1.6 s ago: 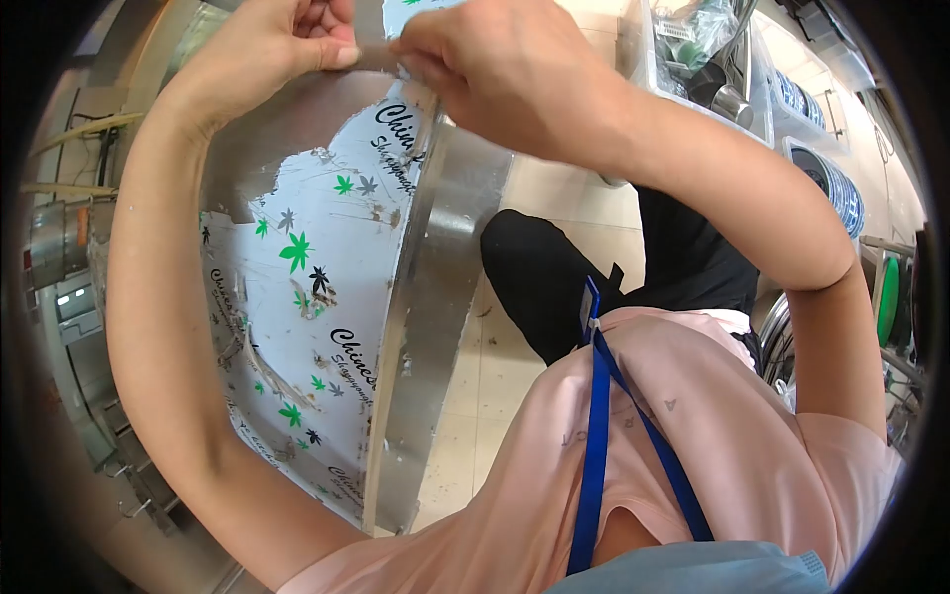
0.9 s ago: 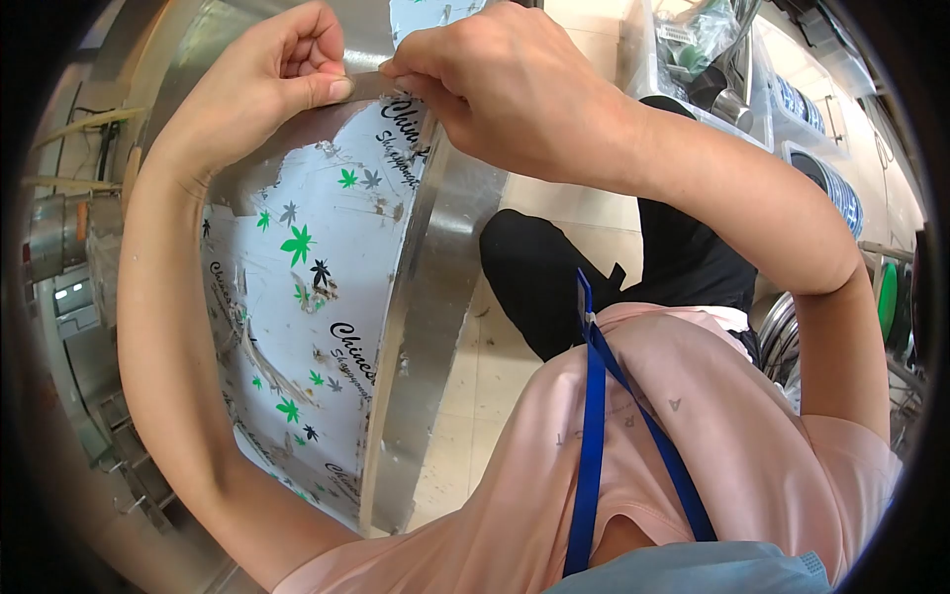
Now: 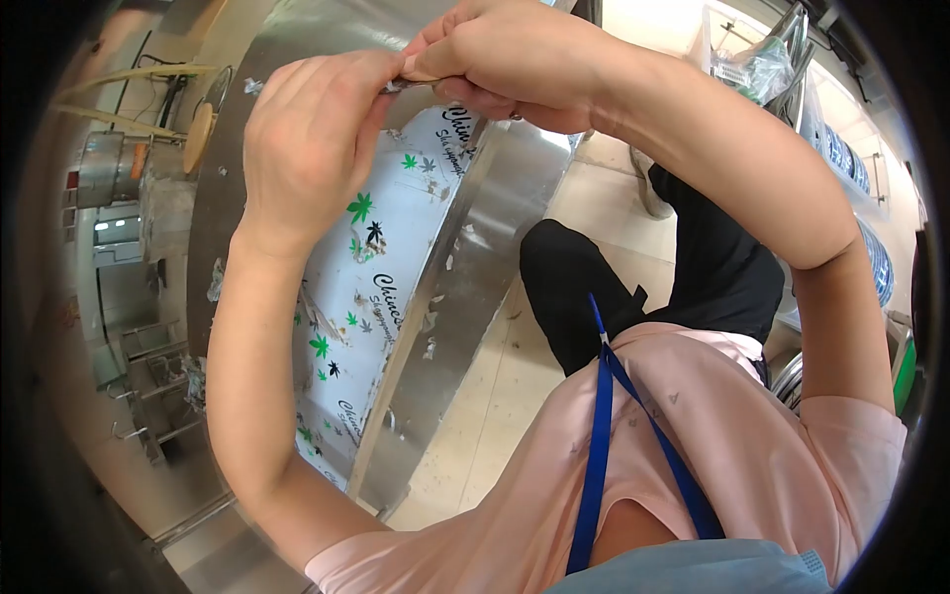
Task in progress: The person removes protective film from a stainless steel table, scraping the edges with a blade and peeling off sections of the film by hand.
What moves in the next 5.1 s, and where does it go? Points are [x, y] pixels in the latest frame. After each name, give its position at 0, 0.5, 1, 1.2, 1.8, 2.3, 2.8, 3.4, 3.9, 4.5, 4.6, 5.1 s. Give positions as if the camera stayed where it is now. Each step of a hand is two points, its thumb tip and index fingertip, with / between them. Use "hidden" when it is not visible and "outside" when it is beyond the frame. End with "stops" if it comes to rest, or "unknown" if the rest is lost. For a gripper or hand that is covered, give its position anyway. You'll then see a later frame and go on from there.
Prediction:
metal utility blade: [408, 82] [449, 72] [478, 82] [464, 63] [452, 90] [451, 99] [447, 140] [400, 117] [476, 50] [469, 80] [469, 79] [454, 92]
left hand: [378, 95]/[393, 62] [284, 149]/[280, 142] [466, 85]/[469, 62] [404, 61]/[405, 45] [428, 81]/[423, 57] [428, 95]/[423, 78] [423, 134]/[422, 111] [362, 149]/[369, 117] [462, 160]/[456, 135] [472, 156]/[459, 126] [433, 145]/[424, 122] [380, 83]/[385, 57]
right hand: [415, 56]/[405, 89] [475, 62]/[476, 59] [496, 57]/[493, 78] [494, 60]/[493, 73] [491, 84]/[491, 86] [487, 98]/[496, 97] [490, 145]/[507, 146] [387, 93]/[389, 108] [505, 37]/[499, 39] [508, 84]/[506, 85] [508, 85]/[506, 87] [495, 91]/[491, 91]

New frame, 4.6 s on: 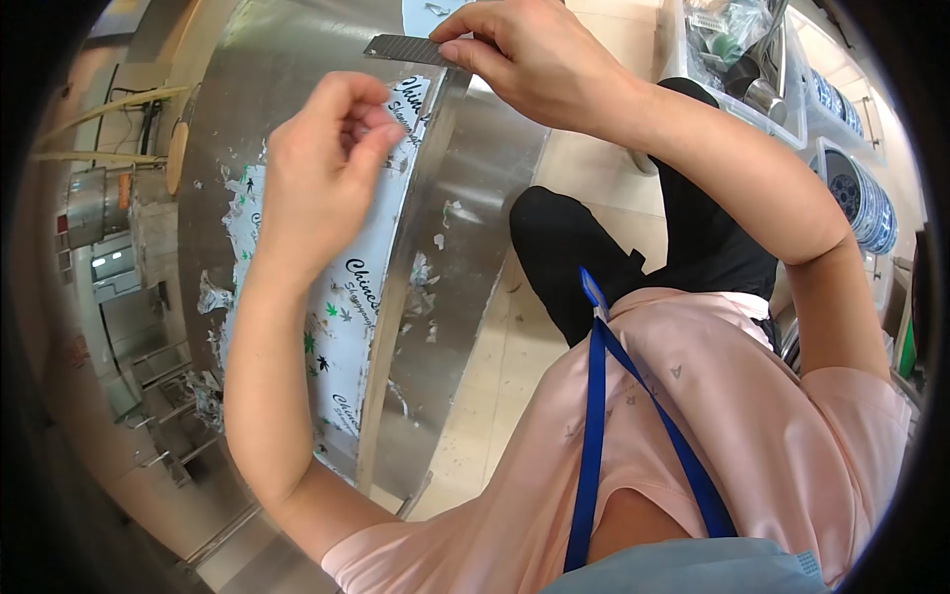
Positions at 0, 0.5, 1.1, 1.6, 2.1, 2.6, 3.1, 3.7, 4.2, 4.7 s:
metal utility blade: [411, 49] [397, 65] [392, 75] [392, 79] [337, 92] [341, 102] [347, 101] [348, 106] [331, 72] [357, 51]
left hand: [383, 122]/[370, 101] [324, 71]/[325, 44] [363, 70]/[357, 67] [363, 78]/[359, 73] [310, 100]/[311, 82] [319, 110]/[317, 97] [325, 118]/[322, 113] [330, 122]/[321, 125] [315, 86]/[312, 77] [353, 99]/[342, 80]
right hand: [452, 48]/[453, 50] [439, 56]/[438, 58] [434, 65]/[438, 63] [430, 72]/[433, 65] [369, 61]/[380, 46] [374, 74]/[375, 73] [374, 76]/[374, 75] [376, 78]/[373, 80] [362, 56]/[359, 52] [370, 36]/[362, 36]

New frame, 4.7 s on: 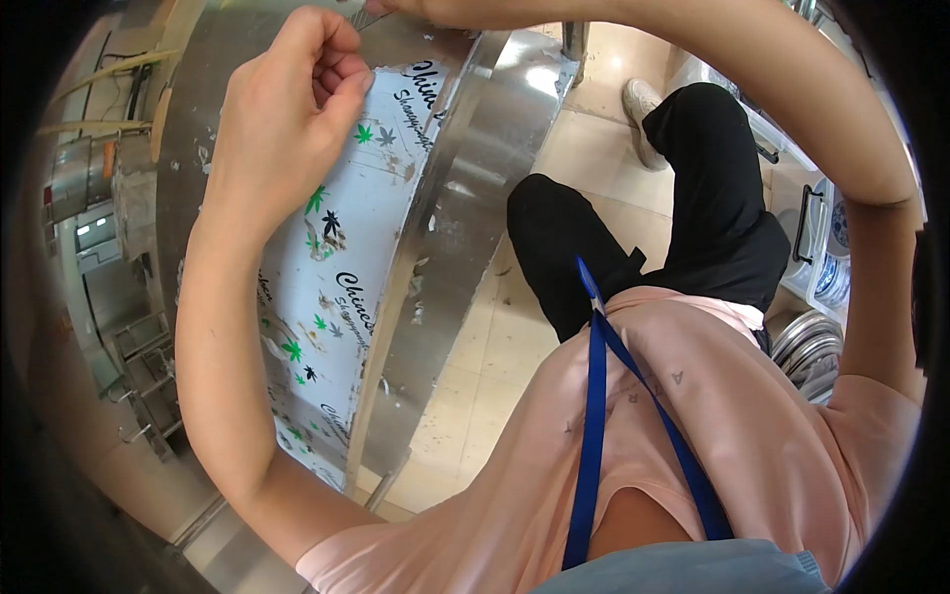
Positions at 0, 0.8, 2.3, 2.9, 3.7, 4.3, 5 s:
metal utility blade: [364, 18] [339, 32] hidden hidden [309, 49] [309, 49] [318, 45]
scrap of white protective film: hidden hidden [327, 59] [173, 113] [122, 262] [79, 284] [90, 281]
left hand: [354, 76]/[341, 52] [339, 81]/[321, 54] [293, 67]/[276, 44] [162, 129]/[139, 124] [78, 276]/[74, 267] [70, 302]/[64, 296] [93, 279]/[84, 267]
right hand: outside [378, 59]/[395, 43] [327, 43]/[339, 36] [129, 46]/[126, 74] [149, 316]/[146, 300] [154, 360]/[152, 340] [73, 277]/[79, 283]

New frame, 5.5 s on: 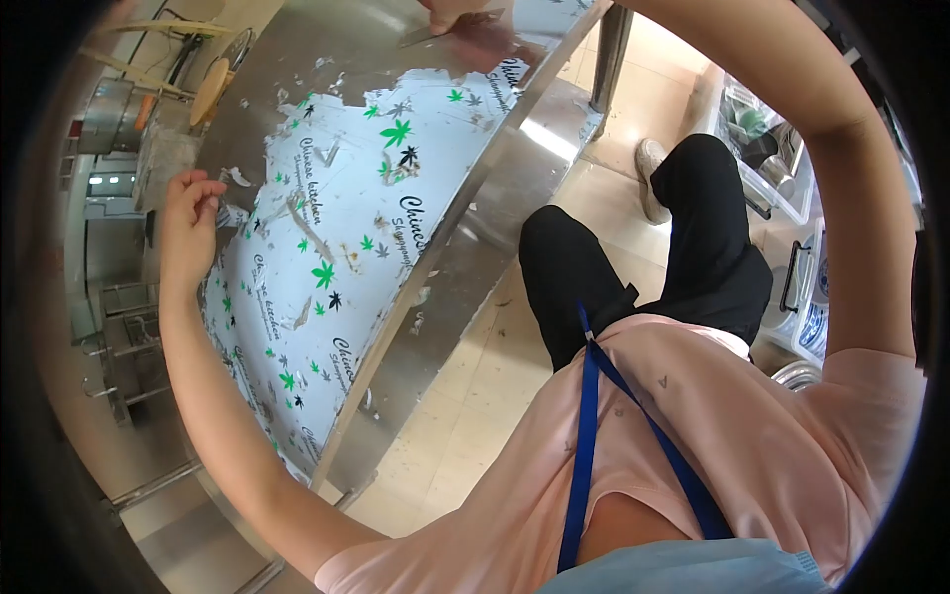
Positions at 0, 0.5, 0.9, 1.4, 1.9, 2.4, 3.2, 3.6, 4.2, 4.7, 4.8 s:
metal utility blade: [442, 30] [461, 30] [396, 63] [402, 67] [403, 64] [385, 77] [384, 88] [388, 85] [403, 68] [412, 68] [413, 67]
left hand: [205, 190]/[212, 182] [304, 71]/[298, 63] [367, 68]/[363, 54] [372, 77]/[361, 67] [384, 76]/[378, 74] [364, 92]/[351, 105] [378, 97]/[353, 113] [379, 97]/[356, 116] [384, 83]/[357, 91] [394, 86]/[366, 94] [395, 84]/[369, 96]
right hand: [379, 34]/[385, 31] [419, 36]/[418, 35] [422, 43]/[418, 38] [432, 49]/[425, 47] [427, 45]/[426, 42] [402, 64]/[416, 47] [402, 76]/[417, 50] [397, 64]/[403, 49] [431, 50]/[425, 49] [441, 48]/[435, 52] [440, 49]/[434, 53]

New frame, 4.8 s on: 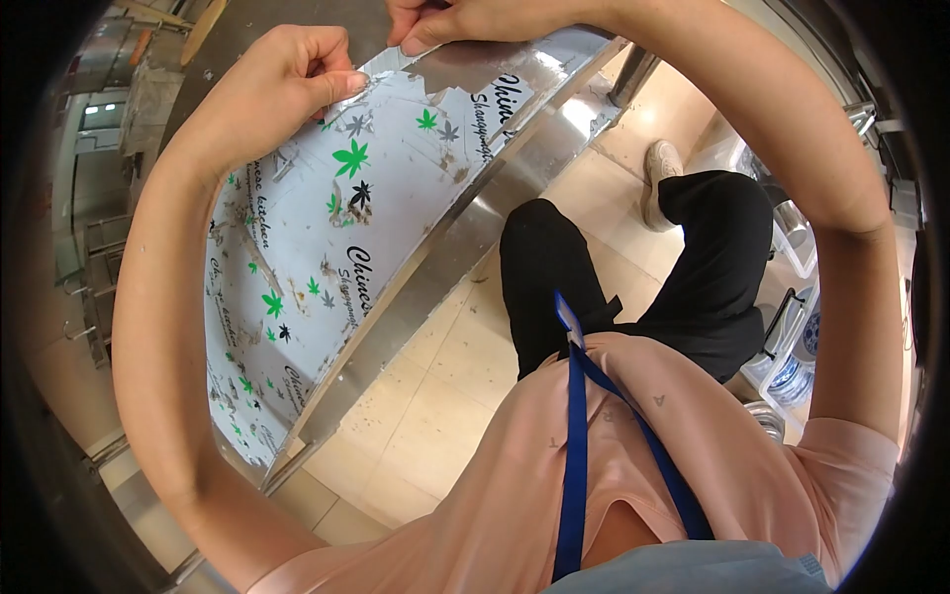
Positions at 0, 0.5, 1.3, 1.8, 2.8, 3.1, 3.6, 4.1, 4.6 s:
metal utility blade: [384, 64] [393, 69] [459, 53] [511, 46] [525, 38] [490, 45] [472, 50] [465, 62] [467, 72]
left hand: [363, 79]/[328, 96] [377, 91]/[335, 108] [332, 27]/outside [239, 35]/[232, 33] [448, 28]/outside [439, 33]/[448, 4] [422, 38]/[419, 31] [416, 61]/[406, 56] [410, 72]/[397, 67]
right hand: [425, 39]/[418, 42] [433, 46]/[428, 49] outside [562, 50]/[551, 34] [569, 57]/[560, 39] [557, 48]/[551, 38] [534, 49]/[531, 45] [520, 68]/[526, 59] [532, 80]/[529, 68]

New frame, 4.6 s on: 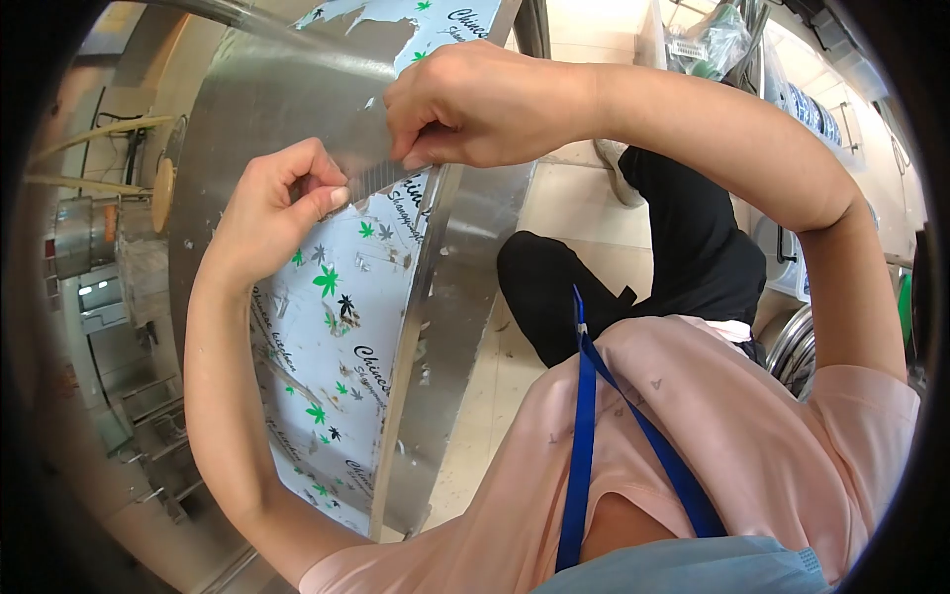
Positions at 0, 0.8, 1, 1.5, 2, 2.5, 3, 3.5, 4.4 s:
metal utility blade: [377, 177] [386, 159] [387, 165] [355, 60] [347, 14] stops
left hand: [338, 195]/[326, 196] [351, 159]/[341, 162] [351, 170]/[339, 173] [335, 168]/[324, 125] [407, 179]/[437, 139] [405, 179]/[434, 128] [392, 187]/[412, 140] [402, 184]/[433, 138] [369, 239]/[388, 221]
right hand: [426, 159]/[419, 151] [443, 145]/[442, 143] [443, 153]/[437, 149] [407, 44]/[404, 41] [385, 10]/[392, 10] stops

